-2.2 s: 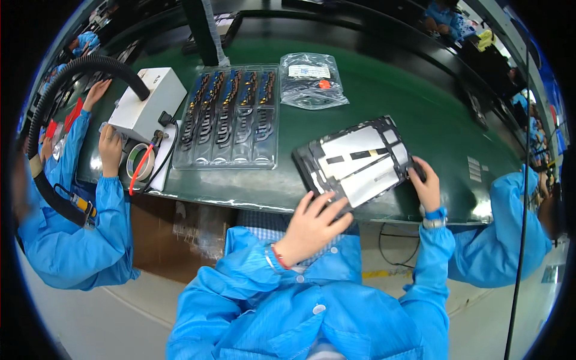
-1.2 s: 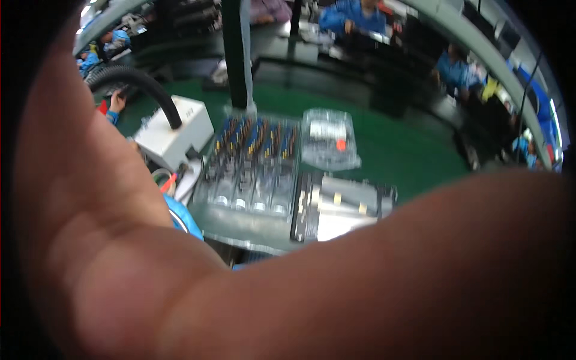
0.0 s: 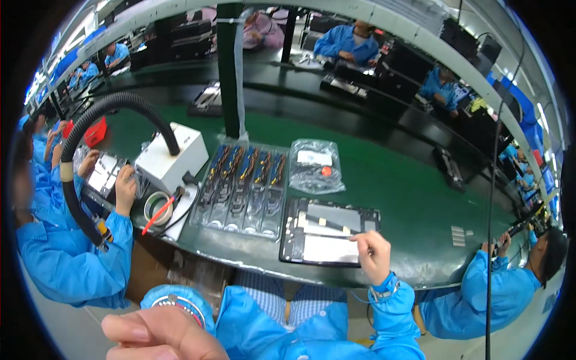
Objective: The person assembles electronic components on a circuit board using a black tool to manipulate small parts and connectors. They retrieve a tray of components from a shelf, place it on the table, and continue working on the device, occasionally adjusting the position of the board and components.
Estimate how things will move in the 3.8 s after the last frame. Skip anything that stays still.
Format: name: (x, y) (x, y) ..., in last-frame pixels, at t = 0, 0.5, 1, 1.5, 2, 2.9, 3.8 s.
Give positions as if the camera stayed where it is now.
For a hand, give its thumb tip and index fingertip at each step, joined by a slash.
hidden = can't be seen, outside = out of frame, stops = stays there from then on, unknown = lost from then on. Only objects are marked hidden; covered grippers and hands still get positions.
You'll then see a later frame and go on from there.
black tweezers: hidden (354, 186) (336, 182) (335, 184) (333, 185) (173, 266) (173, 266)
left hand: outside (293, 190)/(296, 186) (305, 200)/(304, 195) (304, 200)/(305, 195) (303, 201)/(305, 195) (146, 279)/(156, 267) (138, 279)/(138, 259)
right hand: (356, 239)/(351, 239) (327, 188)/(328, 192) (324, 184)/(323, 176) unknown

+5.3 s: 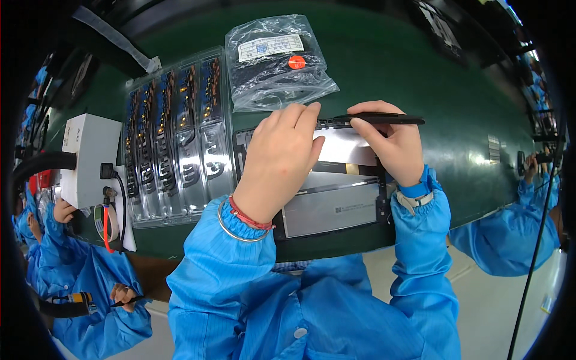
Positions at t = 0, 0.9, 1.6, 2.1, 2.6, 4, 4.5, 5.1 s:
black tweezers: (378, 119) (373, 121) (411, 103) (405, 198) (418, 95) (402, 99) (372, 138) (353, 160)
black flex cable with blue and gold end: hidden hidden hidden hidden hidden (357, 105) (334, 118) (331, 118)
left hand: (316, 139)/(318, 108) (316, 139)/(317, 106) (307, 138)/(311, 111) (260, 237)/(248, 225) (153, 178)/(149, 164) (334, 145)/(336, 141) (319, 134)/(324, 123) (314, 134)/(318, 123)
right hand: (354, 124)/(351, 111) (353, 126)/(349, 115) (391, 104)/(386, 102) (402, 195)/(406, 187) (407, 87)/(400, 92) (365, 93)/(345, 94) (335, 133)/(331, 122) (331, 141)/(329, 125)

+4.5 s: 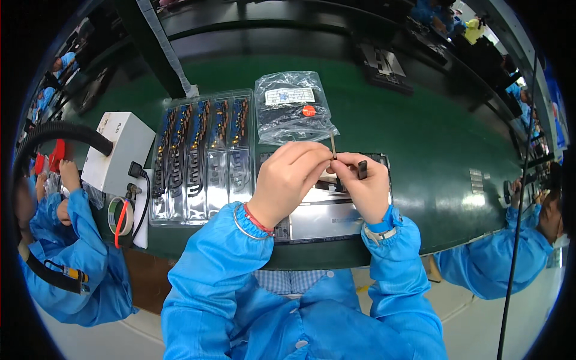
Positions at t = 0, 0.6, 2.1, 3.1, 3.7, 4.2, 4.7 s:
black tweezers: (362, 169) (347, 185) (366, 168) (376, 177) (376, 160) (342, 179) (399, 159)
black flex cable with blue and gold end: (334, 153) (332, 152) (335, 149) (340, 184) (339, 156) (329, 155) (353, 163)
left hand: (323, 164)/(326, 155) (319, 163)/(323, 154) (313, 132)/(316, 115) (326, 167)/(326, 158) (317, 163)/(326, 131) (317, 170)/(325, 126) (320, 169)/(340, 136)
right hand: (334, 165)/(331, 157) (331, 170)/(330, 158) (331, 169)/(326, 161) (338, 167)/(339, 162) (368, 144)/(366, 138) (342, 163)/(339, 157) (381, 156)/(377, 144)

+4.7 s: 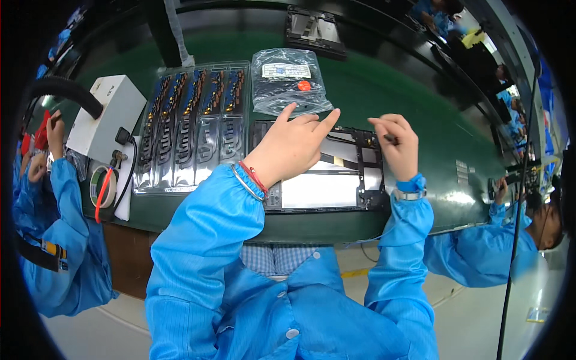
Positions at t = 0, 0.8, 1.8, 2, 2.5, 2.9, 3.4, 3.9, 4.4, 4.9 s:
black tweezers: (391, 139) (381, 145) (393, 100) (374, 95) (379, 115) (357, 140) (356, 128) (345, 142) (338, 145) (339, 145)
black flex cable with blue and gold end: (347, 138) (350, 137) (357, 100) (333, 100) (335, 130) (333, 133) (337, 128) (333, 125) (344, 110) (332, 104)
left hand: (313, 142)/(335, 111) (302, 145)/(321, 135) (334, 132)/(331, 118) (331, 119)/(325, 113) (333, 137)/(329, 123) (324, 138)/(326, 127) (325, 126)/(328, 119) (325, 121)/(329, 96) (324, 122)/(336, 96) (327, 125)/(345, 101)
right hand: (373, 135)/(370, 123) (373, 141)/(375, 132) (365, 100)/(360, 94) (346, 100)/(342, 91) (354, 117)/(351, 105) (349, 143)/(344, 132) (350, 130)/(347, 121) (338, 129)/(338, 123) stops

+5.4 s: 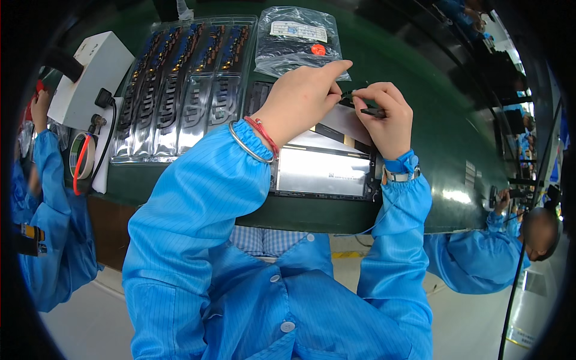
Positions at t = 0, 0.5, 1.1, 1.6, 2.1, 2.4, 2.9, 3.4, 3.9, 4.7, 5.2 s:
black tweezers: (373, 112) (367, 104) (368, 104) (425, 132) (216, 100) (272, 60) (403, 95) (410, 109) (423, 114) (425, 121) (422, 120)
black flex cable with blue and gold end: (349, 96) (353, 86) (345, 99) hidden hidden hidden hidden (362, 111) (363, 132) (366, 117) (363, 117)
left hand: (335, 95)/(348, 64) (337, 95)/(354, 68) (337, 97)/(355, 68) (322, 131)/(345, 102) (248, 281)/(254, 254) (254, 273)/(266, 245) (332, 87)/(350, 73) (317, 103)/(345, 79) (328, 107)/(343, 94) (317, 101)/(341, 74) (320, 107)/(349, 81)
right hand: (356, 105)/(358, 92) (348, 102)/(351, 90) (352, 103)/(355, 98) (373, 135)/(375, 132) (231, 118)/(239, 107) (268, 89)/(267, 82) (396, 94)/(396, 92) (386, 109)/(383, 97) (399, 114)/(398, 103) (398, 126)/(399, 121) (395, 124)/(396, 120)

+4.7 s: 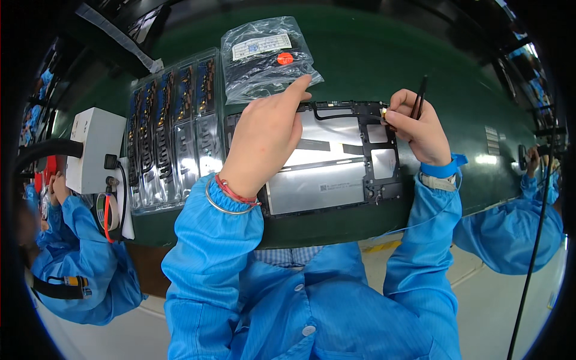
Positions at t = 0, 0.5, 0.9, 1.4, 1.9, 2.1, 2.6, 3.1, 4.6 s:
open tablet chassis: (315, 159) (315, 159) (315, 159) (315, 159) (315, 159) (315, 159) (315, 159) (315, 159) (303, 159)
black tweezers: (419, 99) (415, 98) (418, 95) (417, 94) (401, 94) (399, 93) (393, 90) (389, 91) hidden
black flex cable with blue and gold end: (349, 115) (347, 115) (353, 106) (355, 109) (348, 114) (346, 113) (344, 111) (359, 104) hidden
left hand: (293, 114)/(306, 79) (299, 119)/(319, 83) (304, 124)/(325, 90) (309, 133)/(327, 98) (290, 133)/(312, 115) (295, 128)/(312, 115) (288, 132)/(314, 115) (320, 133)/(323, 129) (332, 194)/(332, 171)
right hand: (388, 114)/(391, 107) (385, 112)/(388, 107) (388, 106)/(389, 97) (385, 105)/(382, 95) (377, 109)/(381, 104) (375, 108)/(381, 104) (372, 107)/(377, 101) (370, 108)/(376, 102) (342, 131)/(327, 108)

